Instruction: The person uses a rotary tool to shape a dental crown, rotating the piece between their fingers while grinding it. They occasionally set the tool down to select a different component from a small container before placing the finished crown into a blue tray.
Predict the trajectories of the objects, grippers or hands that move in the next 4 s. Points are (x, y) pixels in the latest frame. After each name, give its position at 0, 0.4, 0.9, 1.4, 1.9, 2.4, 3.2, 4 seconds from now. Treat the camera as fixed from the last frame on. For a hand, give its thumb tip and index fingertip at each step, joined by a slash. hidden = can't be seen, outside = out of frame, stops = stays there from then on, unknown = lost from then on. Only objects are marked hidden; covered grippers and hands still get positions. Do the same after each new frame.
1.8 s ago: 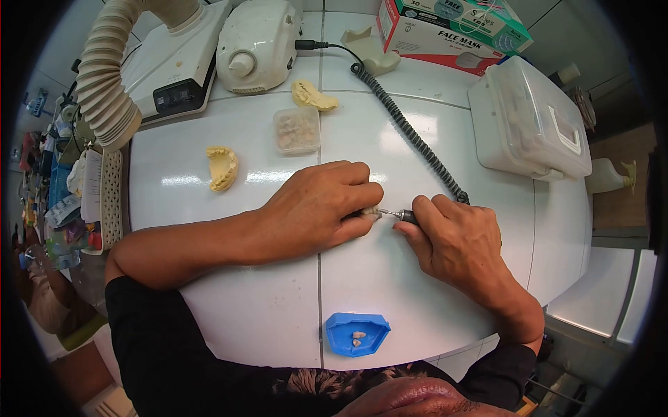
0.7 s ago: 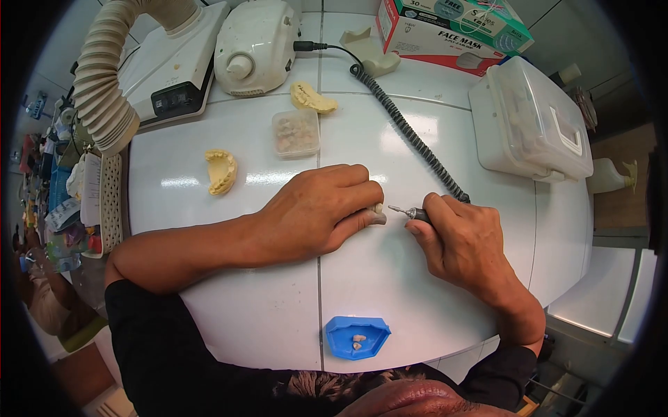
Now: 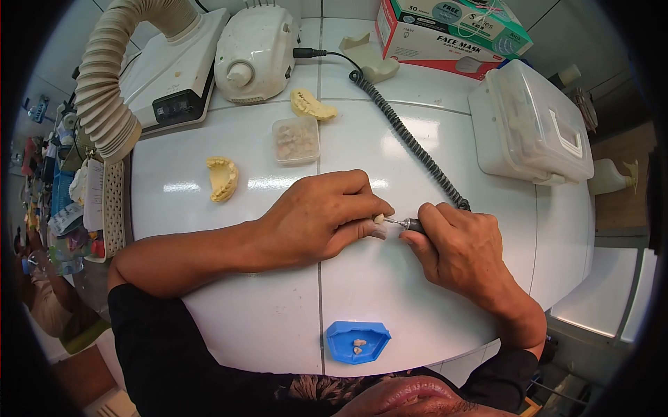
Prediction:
small ivory dental crown piece: (379, 219) (373, 214) (371, 206) (370, 203) (373, 200) (375, 217) stops
left hand: (367, 233)/(388, 211) (365, 227)/(392, 205) (367, 220)/(383, 201) (366, 218)/(376, 197) (369, 215)/(377, 195) (373, 239)/(372, 212) (367, 233)/(378, 214) (367, 230)/(380, 213)

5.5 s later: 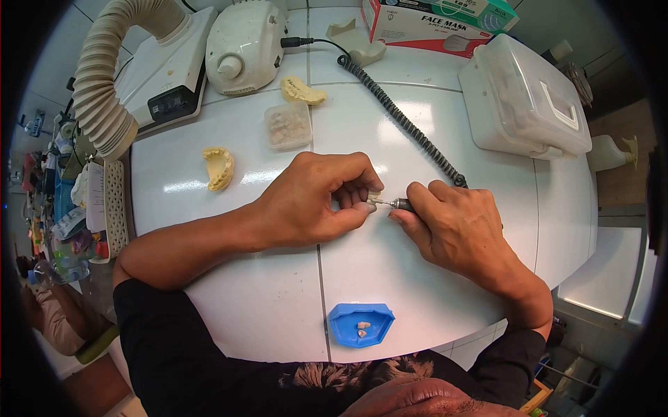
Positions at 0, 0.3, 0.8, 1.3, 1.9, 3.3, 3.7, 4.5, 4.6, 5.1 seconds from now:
right hand: (394, 216)/(424, 211) (397, 216)/(427, 211) (406, 211)/(430, 206) (402, 213)/(428, 206) (398, 213)/(422, 205) (408, 209)/(430, 205) (402, 210)/(426, 204) (403, 207)/(426, 203) stops

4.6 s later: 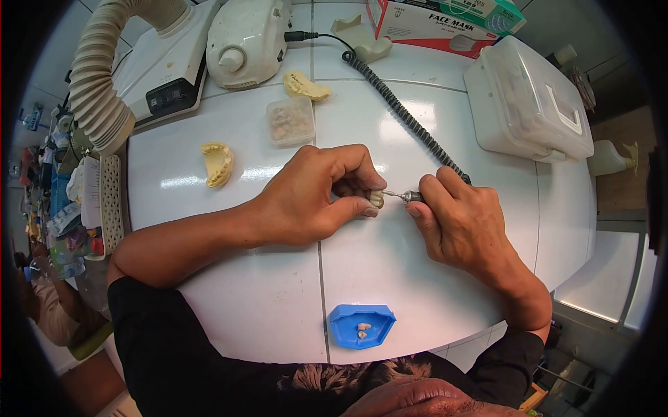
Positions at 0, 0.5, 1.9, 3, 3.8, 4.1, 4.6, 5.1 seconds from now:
small ivory dental crown piece: (377, 198) (376, 197) (376, 195) (377, 194) (379, 185) (380, 183) (379, 186) (379, 189)
left hand: (366, 211)/(370, 192) (368, 206)/(368, 192) (366, 208)/(367, 192) (365, 207)/(370, 190) (372, 184)/(381, 183) (372, 184)/(379, 174) (370, 196)/(367, 188) (368, 197)/(372, 190)

